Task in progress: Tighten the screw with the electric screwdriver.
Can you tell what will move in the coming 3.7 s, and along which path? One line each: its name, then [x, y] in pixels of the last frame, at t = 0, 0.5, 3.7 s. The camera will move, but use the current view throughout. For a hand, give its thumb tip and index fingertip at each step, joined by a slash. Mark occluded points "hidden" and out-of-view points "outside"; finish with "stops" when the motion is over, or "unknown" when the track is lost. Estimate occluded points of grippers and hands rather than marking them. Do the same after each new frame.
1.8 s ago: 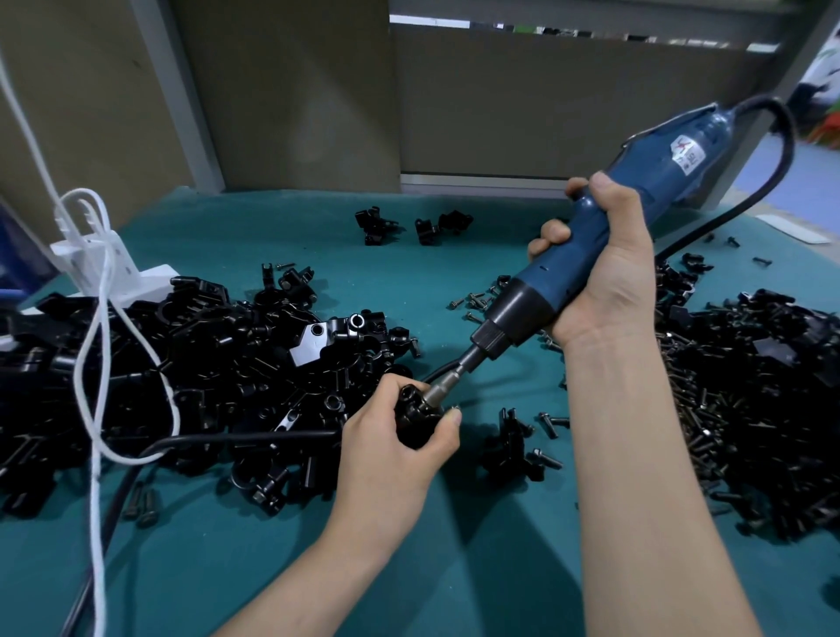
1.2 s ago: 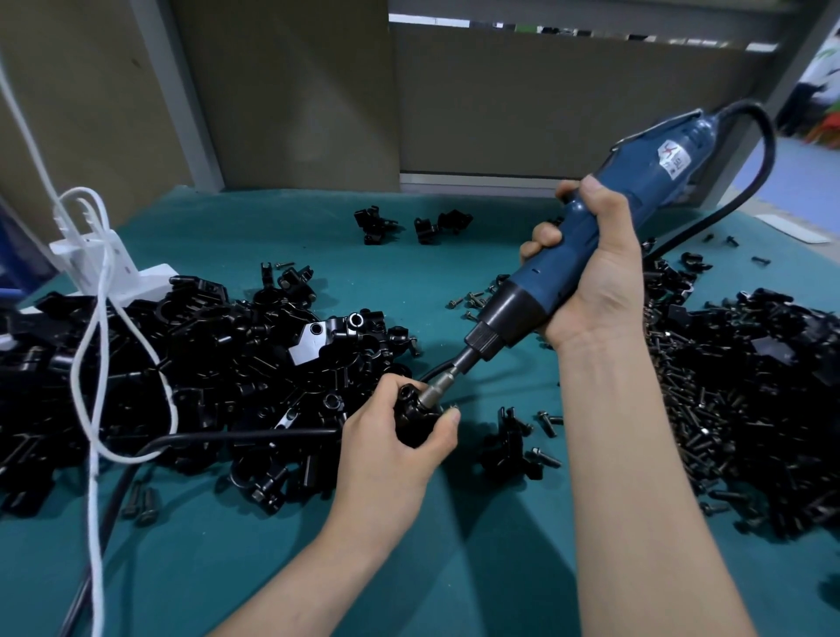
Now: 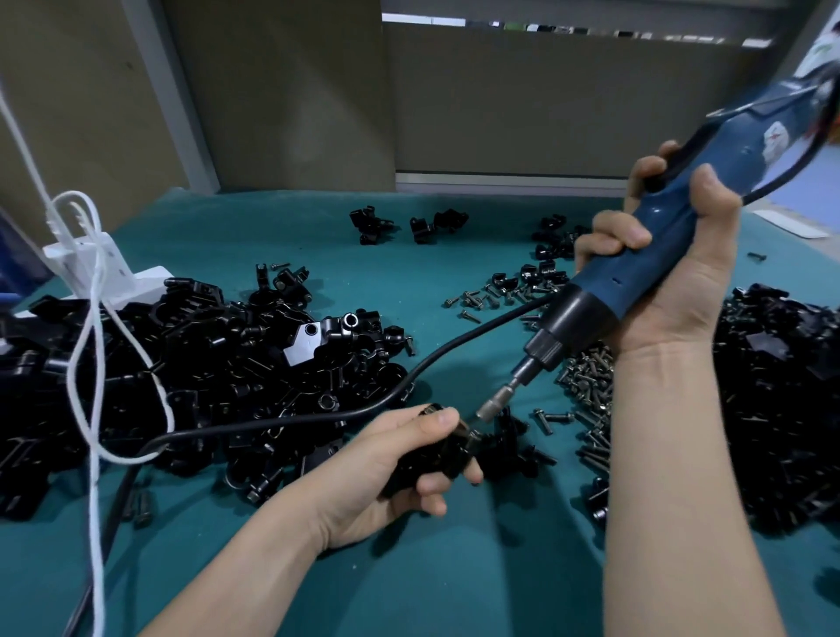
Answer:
blue electric screwdriver: [652, 239] [630, 236] [645, 247]
black clamp assembly with screws: [430, 456] [429, 452] [371, 390]
left hand: [467, 419]/[471, 445] [454, 414]/[457, 433] [397, 362]/[412, 361]
right hand: [698, 177]/[653, 151] [629, 167]/[610, 161] [687, 155]/[633, 180]

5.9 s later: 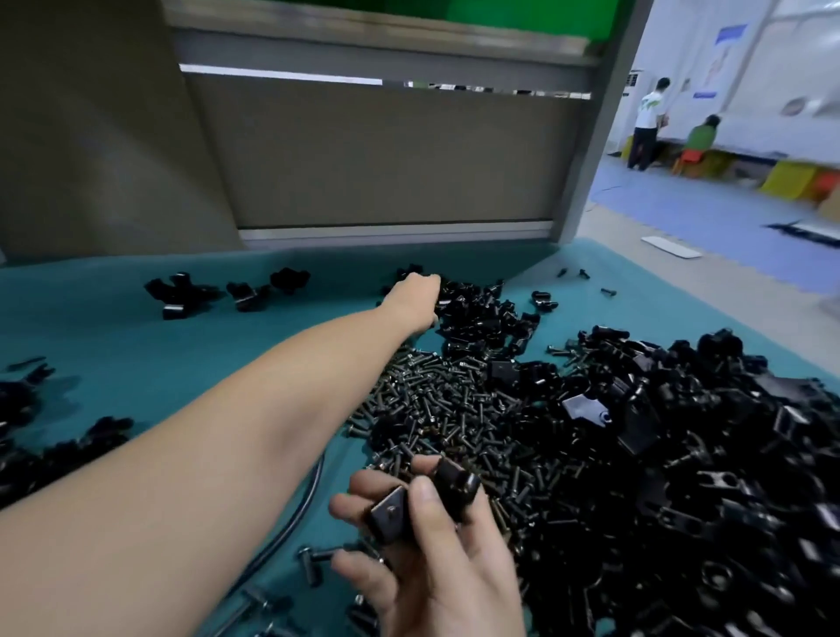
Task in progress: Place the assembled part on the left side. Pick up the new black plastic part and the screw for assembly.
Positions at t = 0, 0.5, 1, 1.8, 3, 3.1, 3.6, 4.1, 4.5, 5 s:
black clamp cap: hidden [223, 464] outside outside outside outside outside outside outside outside
left hand: [427, 316]/[427, 301] [278, 506]/[215, 489] outside outside outside outside outside outside outside outside

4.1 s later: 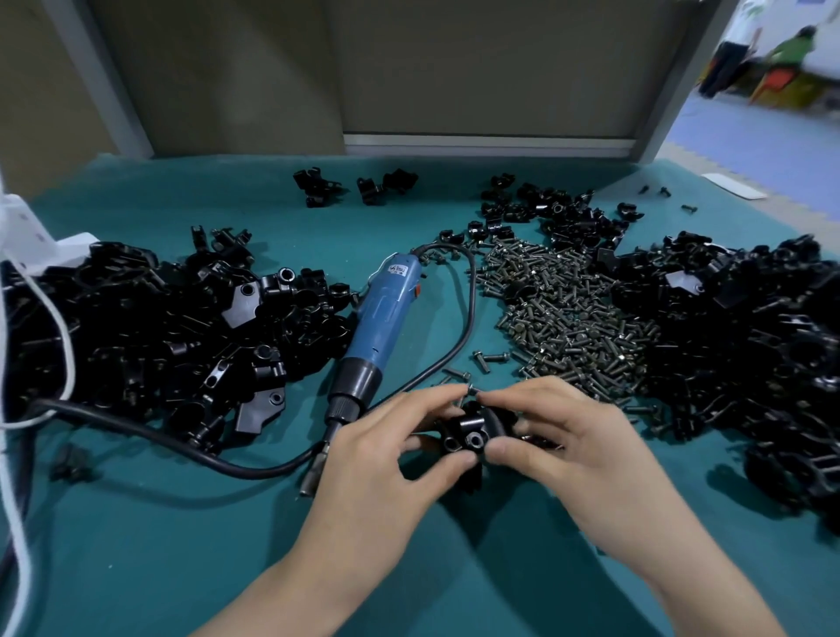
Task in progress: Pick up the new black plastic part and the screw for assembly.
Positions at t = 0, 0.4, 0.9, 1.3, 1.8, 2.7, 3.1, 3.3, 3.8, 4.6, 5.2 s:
black clamp cap: [475, 429] [474, 435] [482, 431] [481, 434] [483, 430] [480, 430] [478, 425] [472, 421] [456, 421] [464, 417] [462, 415]
metal screw: hidden hidden hidden hidden hidden hidden hidden [492, 269] [462, 417] [484, 360] [482, 356]
left hand: [472, 457]/[479, 387] [480, 472]/[461, 348] [488, 467]/[480, 404] [493, 480]/[487, 413] [501, 474]/[480, 406] [481, 477]/[481, 418] [483, 466]/[477, 412] [480, 457]/[474, 402] [475, 451]/[468, 403] stops
right hand: [479, 455]/[467, 407] [483, 452]/[462, 416] [488, 469]/[470, 391] [487, 460]/[467, 405] [491, 464]/[487, 421] [516, 277]/[506, 283] [497, 275]/[509, 275] [485, 273]/[485, 267] [468, 417]/[460, 421] [491, 359]/[468, 366] [492, 350]/[480, 349]

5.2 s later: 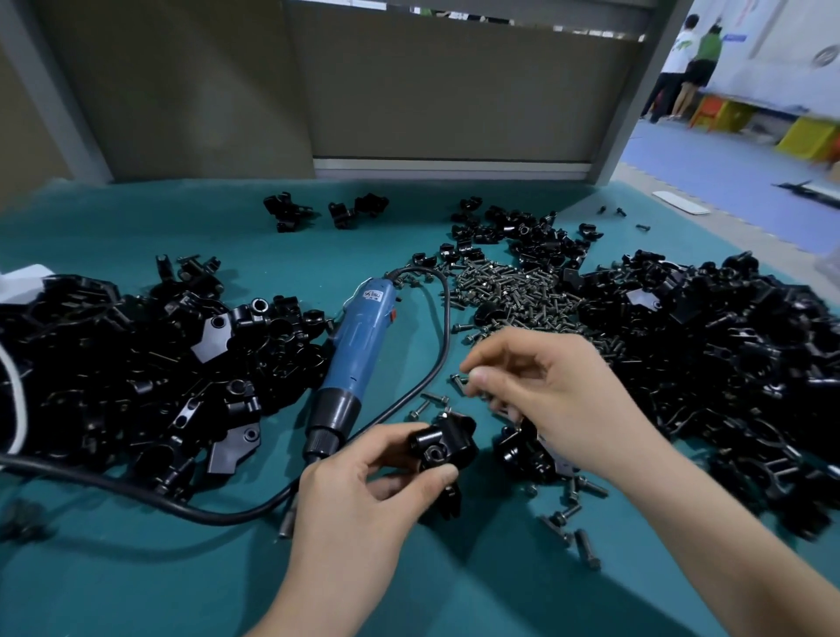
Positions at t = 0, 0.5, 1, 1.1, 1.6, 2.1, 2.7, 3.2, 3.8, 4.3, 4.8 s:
black clamp cap: [444, 443] [446, 443] [452, 447] [450, 445] [449, 446] [449, 445] [453, 445] [450, 445] [437, 450] [425, 447] [437, 443]
metal screw: hidden hidden hidden hidden hidden hidden hidden [503, 335] [435, 449] [417, 446] [424, 445]
left hand: [455, 477]/[448, 431] [459, 486]/[445, 436] [456, 489]/[455, 442] [454, 486]/[454, 443] [454, 486]/[453, 440] [456, 486]/[457, 441] [467, 497]/[457, 436] [458, 489]/[454, 441] [463, 479]/[453, 436] [482, 491]/[448, 431] [463, 488]/[447, 418]
right hand: [470, 375]/[458, 376] [547, 332]/[552, 306] [450, 342]/[478, 306] [417, 352]/[443, 311] [576, 301]/[546, 290] [510, 341]/[518, 340] [503, 333]/[508, 337] [497, 331]/[498, 334] [438, 426]/[419, 432] [415, 457]/[426, 449] [419, 456]/[434, 445]

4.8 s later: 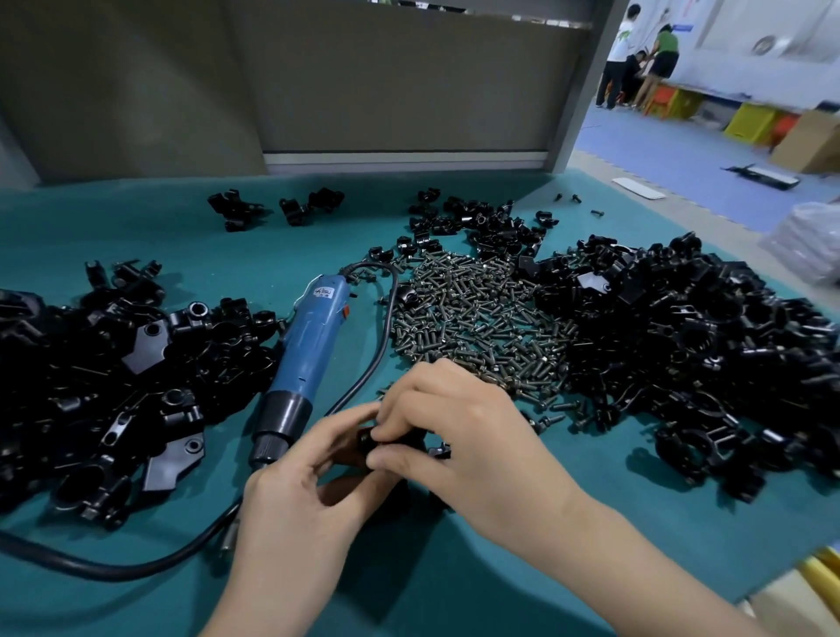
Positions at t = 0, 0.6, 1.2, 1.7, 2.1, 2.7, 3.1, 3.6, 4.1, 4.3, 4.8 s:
black lever bracket: [391, 479] [394, 478] [395, 482] [391, 480] [393, 479] [369, 467] [365, 458] [356, 457] [349, 451] [344, 446] [364, 459]
black clamp cap: [383, 440] [391, 440] [393, 442] [391, 439] [391, 439] [373, 426] [366, 420] [358, 417] [353, 413] [348, 408] [367, 419]
black lever bracket: [500, 450] [500, 450] [500, 450] [500, 450] [500, 450] [445, 481] [466, 463] [466, 463] [461, 547] [457, 539] [457, 539]
metal screw: [371, 443] [381, 442] [384, 444] [381, 440] [380, 439] [362, 425] [353, 420] [345, 417] [341, 420] [335, 416] [358, 421]
metal screw: hidden hidden hidden hidden hidden hidden hidden hidden hidden [483, 373] [420, 376]
left hand: [409, 483]/[393, 413] [404, 484]/[395, 425] [408, 483]/[399, 422] [406, 474]/[396, 435] [404, 471]/[390, 429] [382, 452]/[371, 406] [376, 443]/[365, 402] [370, 436]/[350, 398] [365, 436]/[351, 397] [360, 436]/[338, 392] [379, 448]/[367, 407]
right hand: [366, 455]/[382, 442] [532, 370]/[523, 373] [508, 363]/[495, 345] [520, 374]/[507, 354] [511, 450]/[501, 415] [463, 509]/[456, 489] [526, 484]/[530, 466] [461, 457]/[462, 373] [435, 473]/[428, 446] [487, 372]/[477, 366] [428, 388]/[404, 374]

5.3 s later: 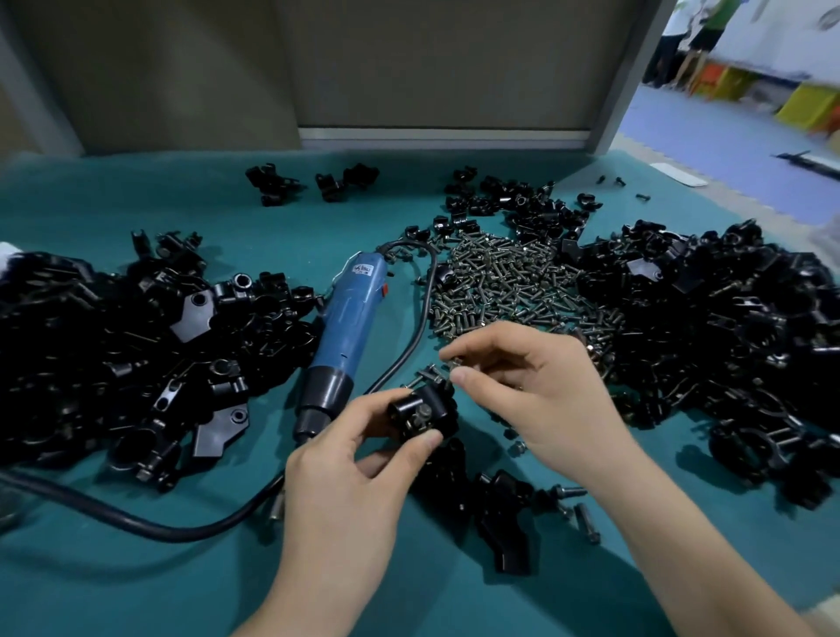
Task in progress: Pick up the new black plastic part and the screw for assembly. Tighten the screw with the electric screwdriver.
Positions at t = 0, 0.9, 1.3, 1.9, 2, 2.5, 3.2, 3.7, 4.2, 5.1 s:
blue electric screwdriver: [339, 351] [339, 351] [339, 351] [339, 351] [339, 351] [359, 307] [529, 139] [519, 125] [519, 116] [524, 117]
black lever bracket: [423, 445] [431, 444] [436, 449] [426, 449] [427, 450] [433, 456] [366, 409] stops
black clamp cap: [424, 408] [437, 408] [442, 413] [429, 418] [432, 420] [439, 423] [367, 378] [369, 378] stops
metal screw: [423, 414] [436, 417] [445, 420] [440, 424] [442, 427] [450, 430] [374, 382] [378, 382] [383, 385] [385, 383]
metal screw: [448, 369] [464, 390] [466, 390] hidden hidden hidden hidden hidden hidden hidden
left hand: [437, 439]/[427, 397] [450, 440]/[441, 390] [456, 442]/[445, 390] [463, 445]/[457, 390] [467, 445]/[462, 392] [457, 449]/[445, 396] [397, 396]/[379, 354] [393, 395]/[382, 355] [406, 393]/[391, 354] [406, 391]/[388, 348]
right hand: [452, 375]/[438, 361] [458, 382]/[441, 386] [473, 391]/[448, 383] [458, 344]/[449, 340] [420, 297]/[424, 314] [336, 277]/[360, 285] [570, 31]/[508, 53] [510, 21]/[504, 36] [508, 16]/[503, 27] [516, 15]/[506, 20]

